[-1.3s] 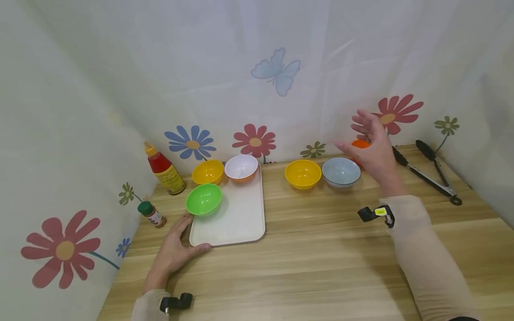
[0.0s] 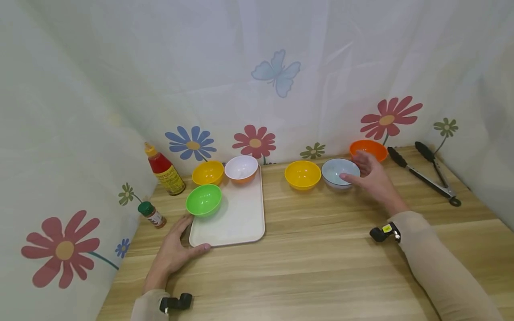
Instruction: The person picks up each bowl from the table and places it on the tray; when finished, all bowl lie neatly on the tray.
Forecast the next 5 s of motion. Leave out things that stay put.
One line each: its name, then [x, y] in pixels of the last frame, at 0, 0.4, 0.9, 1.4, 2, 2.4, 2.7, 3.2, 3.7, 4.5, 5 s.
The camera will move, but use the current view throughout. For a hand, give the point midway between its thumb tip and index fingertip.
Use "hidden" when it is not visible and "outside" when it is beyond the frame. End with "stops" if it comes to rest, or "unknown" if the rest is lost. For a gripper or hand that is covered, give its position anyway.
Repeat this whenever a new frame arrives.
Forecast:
light blue bowl: [341, 173] [341, 172] [341, 174] [342, 174] [345, 167] [336, 158] [322, 155] [302, 155] [277, 159] [251, 179] [247, 190]
right hand: [342, 161] [338, 168] [336, 170] [336, 171] [340, 164] [331, 157] [318, 154] [298, 155] [274, 159] [248, 177] [245, 187]

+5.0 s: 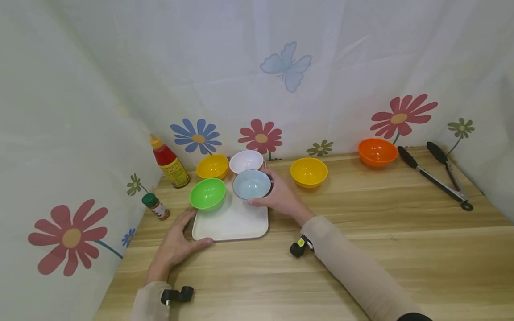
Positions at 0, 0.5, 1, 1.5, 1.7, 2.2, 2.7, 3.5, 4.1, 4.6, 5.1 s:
right hand: [250, 183] [246, 187] [247, 187] [249, 186] [250, 184] [271, 154] [305, 136] [313, 152] [307, 162] [305, 171] [305, 170]

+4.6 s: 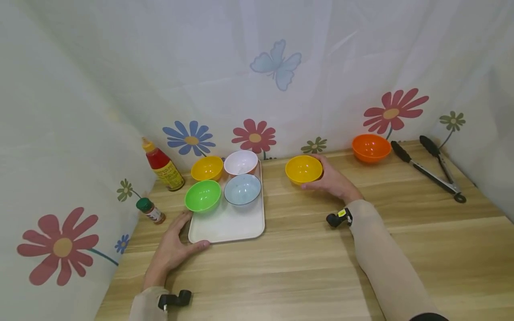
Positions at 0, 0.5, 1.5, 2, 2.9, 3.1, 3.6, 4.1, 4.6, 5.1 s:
yellow bowl: [304, 170] [304, 170] [303, 160] [285, 160] [237, 181] [228, 186] [207, 209] [202, 223] stops
right hand: [300, 169] [300, 169] [299, 158] [281, 160] [235, 179] [227, 185] [208, 206] [203, 219] stops

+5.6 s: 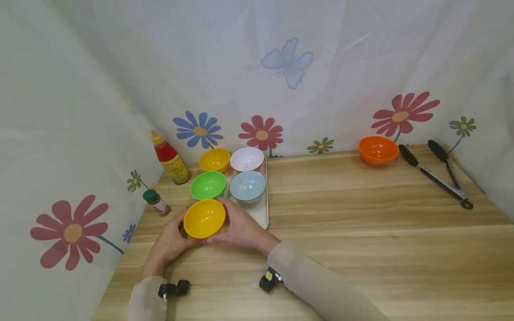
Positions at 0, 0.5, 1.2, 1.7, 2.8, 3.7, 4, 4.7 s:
right hand: [206, 216] [209, 212] [238, 167] [296, 132] [379, 117] [387, 135] [384, 143] [380, 150]

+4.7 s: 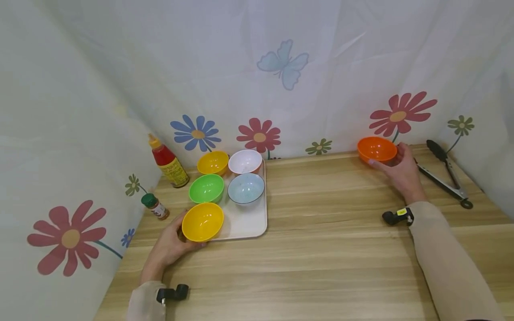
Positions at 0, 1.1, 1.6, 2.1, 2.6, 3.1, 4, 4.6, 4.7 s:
orange bowl: [377, 151] [378, 149] [362, 142] [345, 135] [326, 138] [290, 154] [250, 201] [247, 216] [246, 217]
right hand: [378, 150] [373, 149] [357, 142] [341, 135] [322, 138] [289, 155] [250, 199] [247, 213] [246, 214]

